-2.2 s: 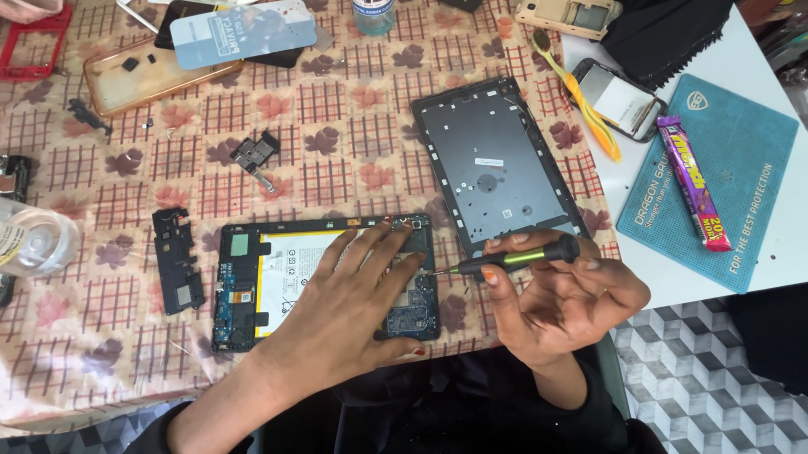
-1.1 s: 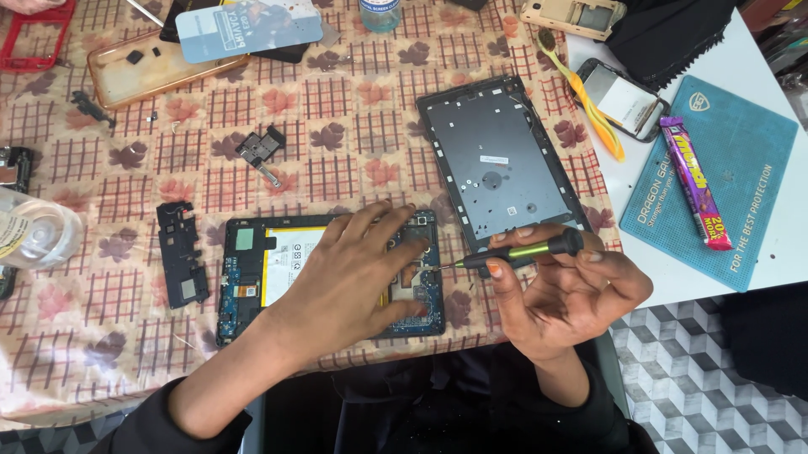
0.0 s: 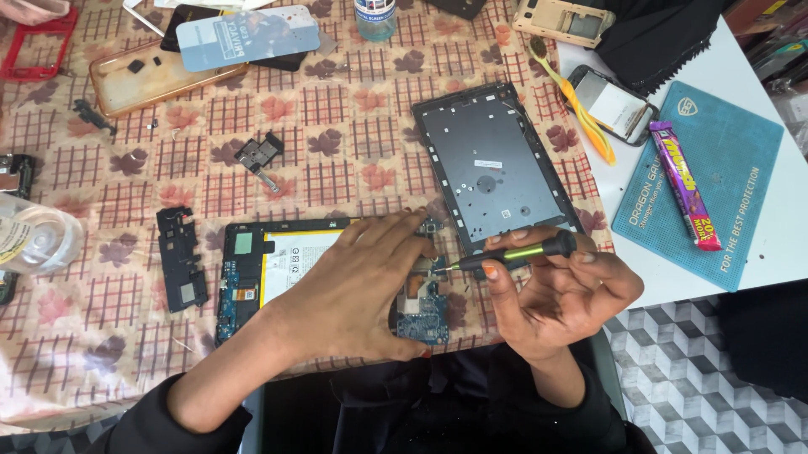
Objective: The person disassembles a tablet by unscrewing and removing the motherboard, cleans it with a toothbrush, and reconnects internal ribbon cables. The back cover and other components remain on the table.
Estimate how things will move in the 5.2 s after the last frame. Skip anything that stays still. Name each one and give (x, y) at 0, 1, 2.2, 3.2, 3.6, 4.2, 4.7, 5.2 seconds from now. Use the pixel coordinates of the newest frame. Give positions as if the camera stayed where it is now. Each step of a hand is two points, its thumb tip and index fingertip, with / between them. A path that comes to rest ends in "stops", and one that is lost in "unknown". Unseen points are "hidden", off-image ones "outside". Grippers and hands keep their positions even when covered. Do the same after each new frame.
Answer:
green and black screwdriver: (514, 255) (516, 255) (484, 246) (492, 262) (500, 256) (491, 259) (495, 254) (476, 246)
blue tablet motherboard: (423, 288) (318, 176) stops
left hand: (419, 353)/(419, 240) (321, 135)/(292, 65) (351, 170)/(349, 160) (383, 207)/(387, 201) (347, 169)/(363, 149) (168, 46)/(183, 69) (145, 35)/(171, 53) (191, 48)/(212, 50)
right hand: (493, 267)/(579, 257) (489, 262)/(562, 249) (464, 262)/(516, 231) (478, 272)/(527, 255) (481, 269)/(545, 248) (471, 265)/(533, 260) (496, 256)/(547, 277) (468, 255)/(501, 288)

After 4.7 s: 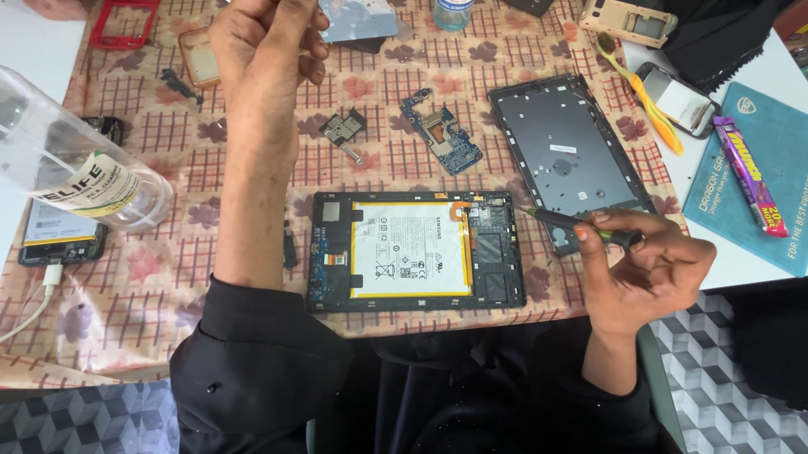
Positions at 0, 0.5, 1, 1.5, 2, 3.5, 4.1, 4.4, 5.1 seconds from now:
green and black screwdriver: (581, 227) (557, 220) (543, 211) (517, 207) stops
blue tablet motherboard: (441, 131) (441, 131) (441, 131) (449, 142) (449, 129) (472, 131) stops
yellow and orange toothbrush: (640, 92) (640, 92) (640, 92) (640, 92) (641, 96) (522, 166) (523, 156) (524, 155) (524, 169)
left hand: outside/(318, 9) (339, 5)/(356, 9) (380, 72)/(387, 61) (459, 180)/(430, 69) (455, 182)/(444, 42) (457, 191)/(482, 57) (454, 195)/(481, 63) (455, 194)/(484, 64) (468, 140)/(438, 23)
right hand: (588, 226)/(646, 244) (555, 226)/(593, 256) (540, 226)/(585, 249) (539, 223)/(561, 225) (643, 142)/(656, 127) (548, 175)/(539, 159) (547, 168)/(542, 152) (547, 165)/(545, 151) (556, 169)/(544, 157)

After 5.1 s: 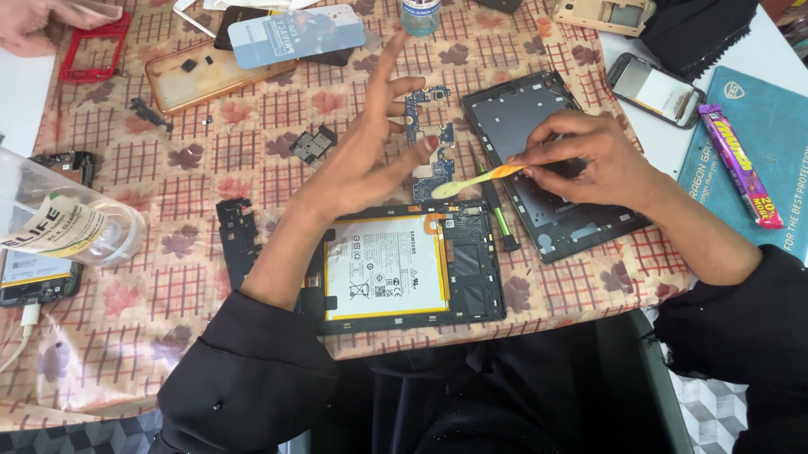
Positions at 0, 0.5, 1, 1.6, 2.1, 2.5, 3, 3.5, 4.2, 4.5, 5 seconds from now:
blue tablet motherboard: (432, 144) (431, 144) (430, 143) (430, 145) (434, 143) (432, 143) (435, 143) (442, 140) (445, 143) stops
yellow and orange toothbrush: (504, 172) (494, 169) (487, 165) (484, 166) (511, 152) (515, 139) (517, 130) (502, 135) (499, 131) (500, 134) (546, 97)
left hand: (437, 149)/(393, 36) (407, 109)/(374, 27) (399, 113)/(365, 33) (394, 116)/(367, 31) (397, 112)/(367, 36) (397, 119)/(374, 38) (399, 118)/(376, 36) (398, 118)/(381, 31) (379, 110)/(374, 24) (373, 104)/(373, 21) (373, 105)/(374, 23)
right hand: (532, 170)/(517, 159) (522, 172)/(515, 163) (520, 173)/(507, 167) (524, 177)/(501, 167) (550, 153)/(531, 143) (552, 142)/(534, 130) (553, 131)/(540, 118) (553, 143)/(532, 128) (555, 145)/(538, 134) (556, 142)/(538, 133) (604, 113)/(583, 91)

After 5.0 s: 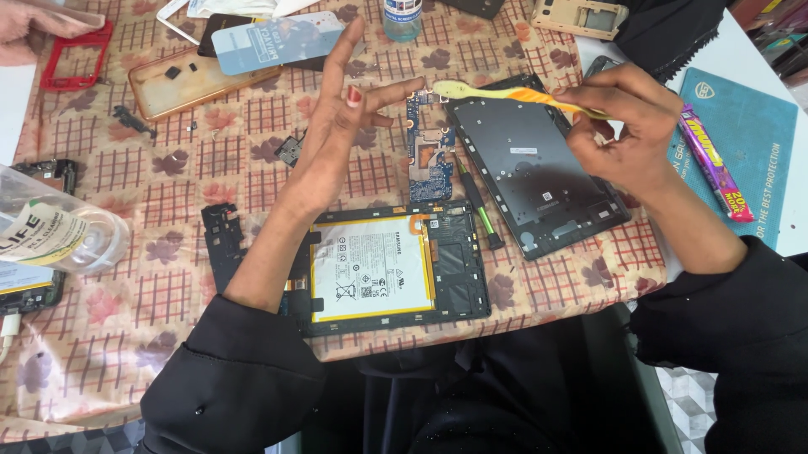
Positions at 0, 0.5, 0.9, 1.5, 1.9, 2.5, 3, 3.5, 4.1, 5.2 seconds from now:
blue tablet motherboard: (431, 146) (413, 148) (415, 148) (455, 212) (474, 220) (471, 249) (467, 246) (465, 251) (462, 249) (464, 257)
yellow and orange toothbrush: (526, 96) (551, 54) (563, 72) (563, 77) (558, 82) stops
left hand: (353, 105)/(354, 24) (398, 122)/(347, 24) (383, 114)/(338, 18) (432, 172)/(444, 90) (450, 190)/(452, 102) (430, 202)/(439, 178) (420, 230)/(424, 212) (417, 228)/(416, 217) stops
right hand: (584, 111)/(562, 90) (604, 83)/(590, 63) (597, 102)/(590, 79) (569, 99)/(572, 63) (492, 178)/(466, 134) (472, 200)/(449, 188) (462, 205)/(442, 188) (459, 215)/(444, 198) (456, 210)/(443, 198) (460, 219)/(457, 204)

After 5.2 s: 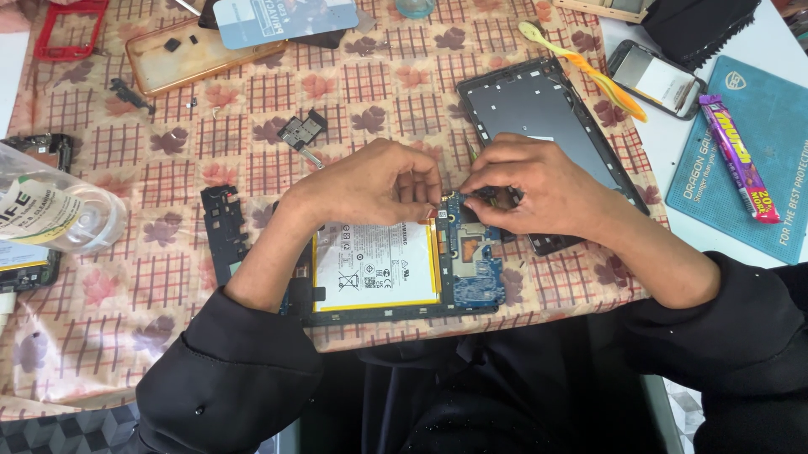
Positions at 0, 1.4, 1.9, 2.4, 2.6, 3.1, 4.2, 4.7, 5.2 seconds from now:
left hand: (427, 218)/(428, 208) (426, 212)/(434, 202) (425, 208)/(431, 199) stops
right hand: (471, 209)/(468, 193) (465, 208)/(456, 197) (478, 213)/(454, 209) (482, 217)/(451, 206) (484, 223)/(445, 205) (486, 227)/(450, 209) (489, 220)/(446, 209) (491, 238)/(454, 209) (490, 240)/(445, 211)

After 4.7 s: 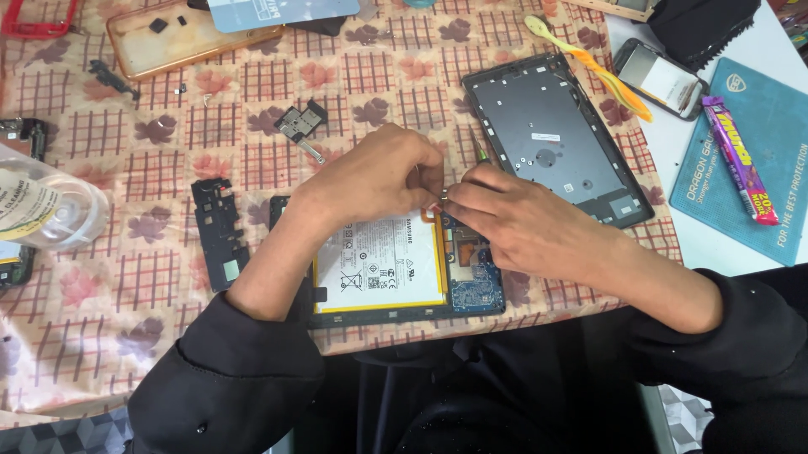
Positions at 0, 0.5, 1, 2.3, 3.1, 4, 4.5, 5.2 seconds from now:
left hand: (425, 201)/(426, 195) (431, 201)/(426, 196) (431, 209)/(426, 199) (426, 203)/(422, 199) (430, 202)/(429, 201) (436, 214)/(438, 204) (429, 217)/(438, 204) (430, 222)/(436, 206)
right hand: (494, 235)/(457, 206) (493, 238)/(448, 208) (498, 227)/(462, 223) (488, 236)/(448, 203) (503, 200)/(449, 200) (493, 177)/(471, 172) (475, 223)/(468, 192) (494, 212)/(480, 181)

